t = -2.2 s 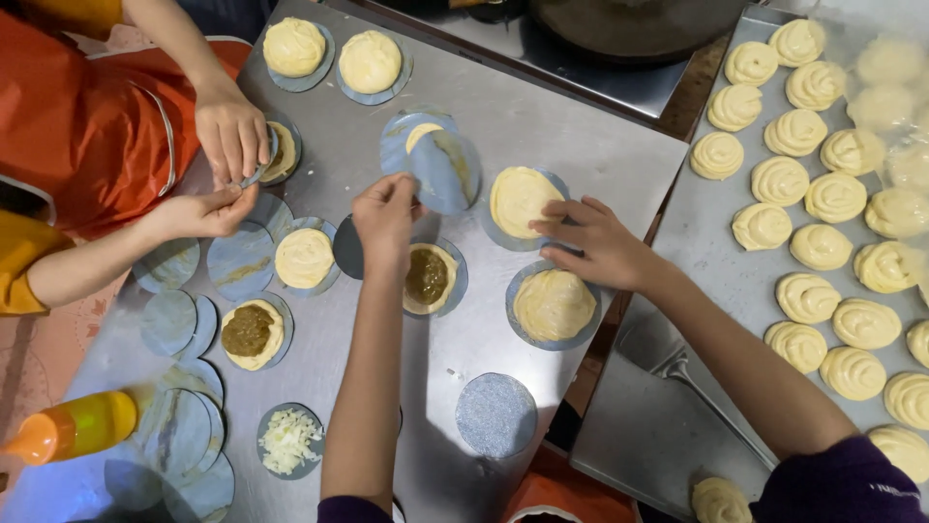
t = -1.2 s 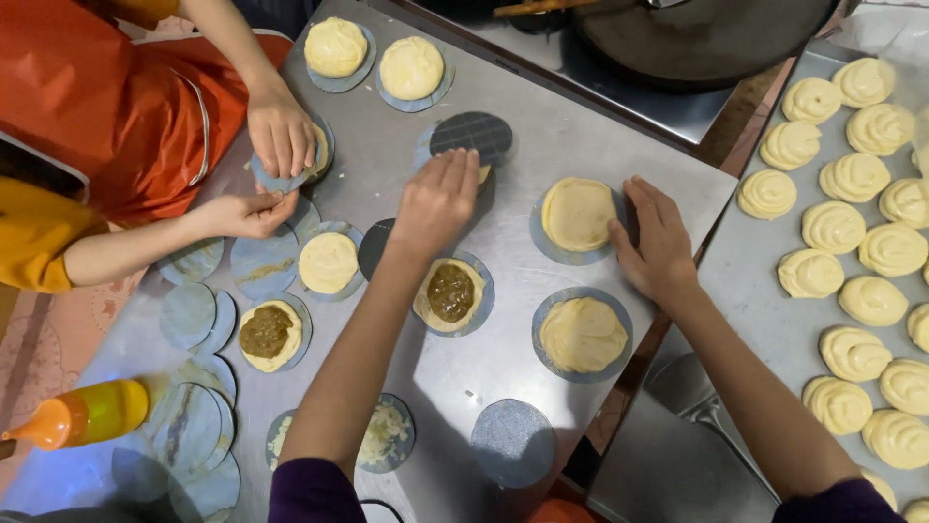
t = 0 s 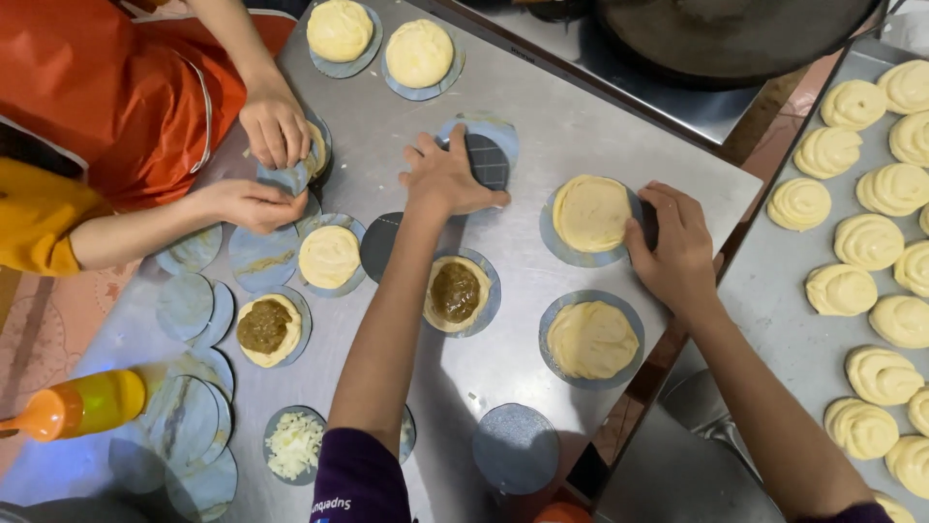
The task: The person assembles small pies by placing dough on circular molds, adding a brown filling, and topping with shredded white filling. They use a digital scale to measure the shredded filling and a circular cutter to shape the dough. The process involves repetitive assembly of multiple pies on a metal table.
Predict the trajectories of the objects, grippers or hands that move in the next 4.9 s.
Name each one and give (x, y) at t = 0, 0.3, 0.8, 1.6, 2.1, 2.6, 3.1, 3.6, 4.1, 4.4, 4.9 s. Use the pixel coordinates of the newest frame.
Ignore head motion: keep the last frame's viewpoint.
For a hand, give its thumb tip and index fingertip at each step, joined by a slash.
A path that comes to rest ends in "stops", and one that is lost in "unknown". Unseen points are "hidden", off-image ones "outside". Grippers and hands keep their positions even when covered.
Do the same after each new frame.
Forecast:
blue marbled disc with gold streak and dark underside: (475, 163) (495, 184) (470, 183) (500, 183) (476, 192) (474, 191) (473, 192) (480, 188) (481, 189) (481, 190) (488, 188)
round piece of yellow dough: (488, 168) (488, 168) (488, 168) hidden hidden hidden hidden (484, 189) (482, 193) (481, 192) (484, 185)
left hand: (517, 202)/(457, 130) (524, 233)/(484, 151) (490, 229)/(471, 155) (527, 231)/(491, 120) (532, 141)/(503, 96) (531, 142)/(511, 99) (522, 142)/(497, 102) (540, 193)/(494, 158) (560, 201)/(494, 160) (556, 196)/(494, 160) (490, 182)/(498, 164)
right hand: (628, 217)/(642, 193) (628, 221)/(643, 196) (628, 220)/(640, 197) (630, 220)/(640, 201) (638, 221)/(644, 200) (640, 218)/(644, 202) stops

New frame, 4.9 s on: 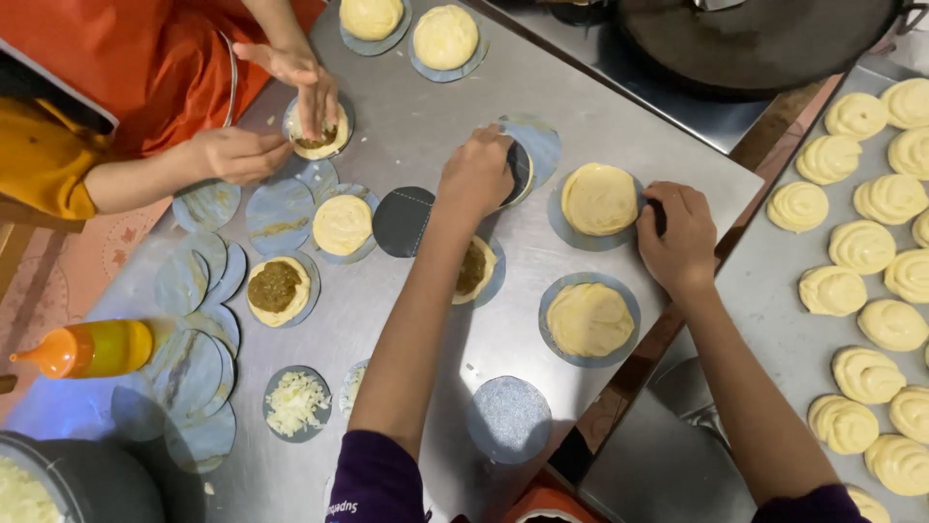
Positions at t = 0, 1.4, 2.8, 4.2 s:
blue marbled disc with gold streak and dark underside: (501, 170) (492, 164) (509, 203) (232, 521)
left hand: (503, 164)/(512, 148) (502, 174)/(501, 181) (450, 202)/(461, 190) outside
right hand: (650, 206)/(648, 195) (512, 209)/(505, 202) (522, 197)/(526, 169) outside/(213, 485)

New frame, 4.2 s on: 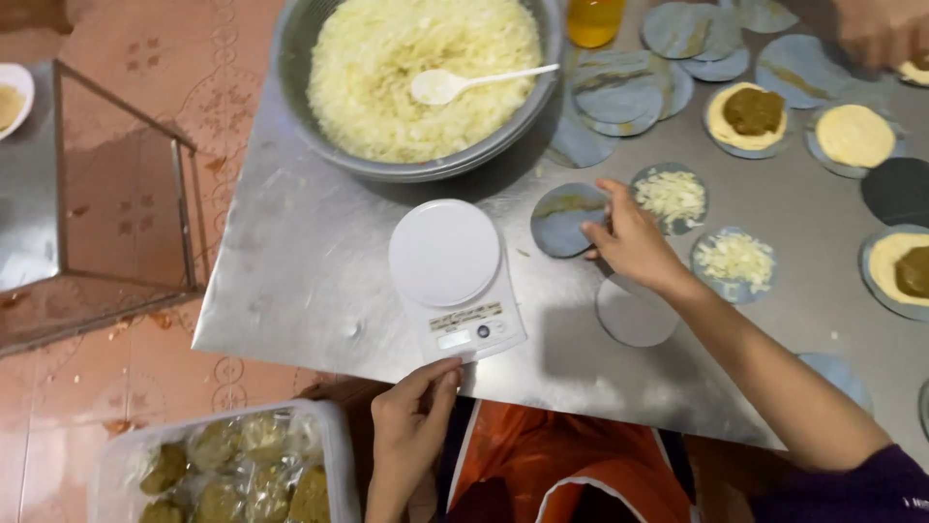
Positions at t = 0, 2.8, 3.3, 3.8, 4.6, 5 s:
blue marbled disc with gold streak and dark underside: (569, 219) (538, 212) stops
right hand: (587, 227)/(601, 184) outside outside outside (877, 402)/(881, 386) (887, 400)/(881, 387)

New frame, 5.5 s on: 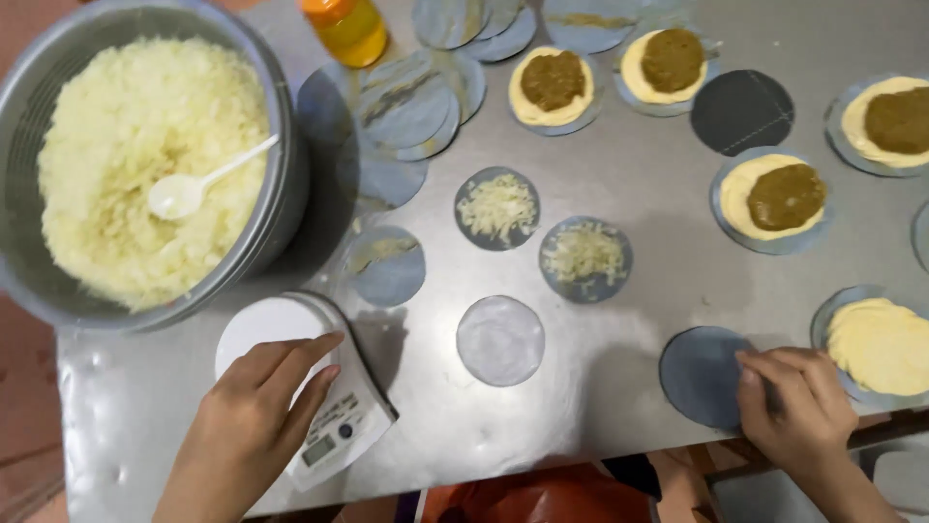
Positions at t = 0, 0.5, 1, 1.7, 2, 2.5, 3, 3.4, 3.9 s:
plain blue-grey circular mold: (710, 376) (710, 376) (710, 376) (659, 401) (590, 364) (532, 392) (544, 406) (371, 370) (245, 353)
dark grey-green circular mold: hidden hidden hidden hidden hidden hidden (579, 416) (687, 355) (677, 352)
left hand: (329, 374)/(340, 336) (423, 407)/(419, 336) (493, 380)/(514, 300) (478, 419)/(491, 381) (542, 469)/(547, 370) (548, 470)/(541, 345) (543, 489)/(558, 361) (389, 416)/(367, 302) (284, 384)/(226, 305)
right hand: (751, 363)/(739, 354) (562, 384)/(560, 357) (706, 384)/(739, 351) (674, 388)/(705, 382) (618, 368)/(613, 332) (580, 396)/(564, 360) (597, 410)/(575, 362) (735, 366)/(742, 341) (731, 356)/(734, 335)

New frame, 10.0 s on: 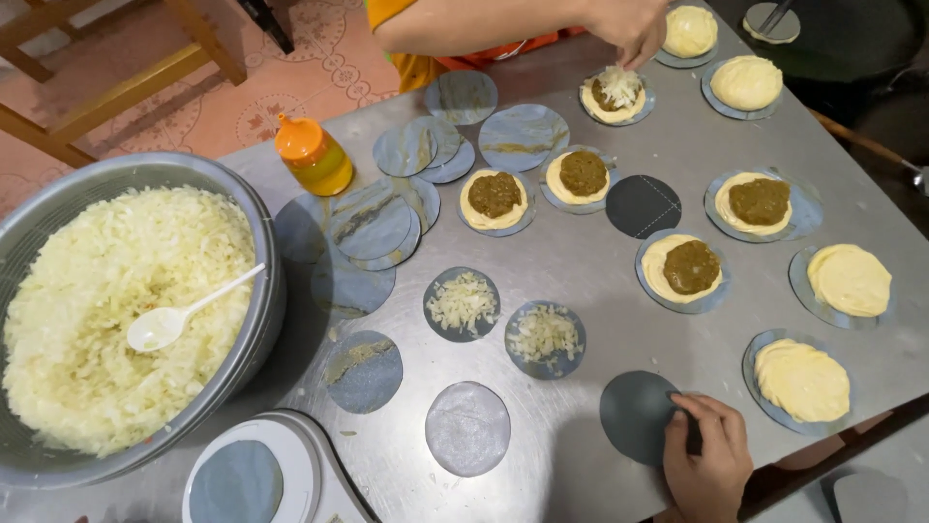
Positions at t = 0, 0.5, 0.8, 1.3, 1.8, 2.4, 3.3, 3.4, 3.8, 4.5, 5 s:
white plastic spoon: (186, 312) (186, 312) (184, 309) (197, 252) (183, 300) (185, 299) (208, 307) (215, 305) (218, 312) (288, 446) (265, 444)
spoonful of shredded white filling: hidden hidden hidden hidden hidden (138, 321) (162, 329) (171, 324) (175, 331) (253, 482) (243, 476)
right hand: (684, 409)/(677, 395) (547, 301)/(542, 288) (222, 296)/(208, 281) (201, 246)/(228, 234) (200, 310)/(180, 324) (186, 293)/(178, 290) (210, 306)/(199, 300) (215, 299)/(204, 293) (219, 298)/(212, 296) (295, 428)/(276, 441) (289, 413)/(290, 426)

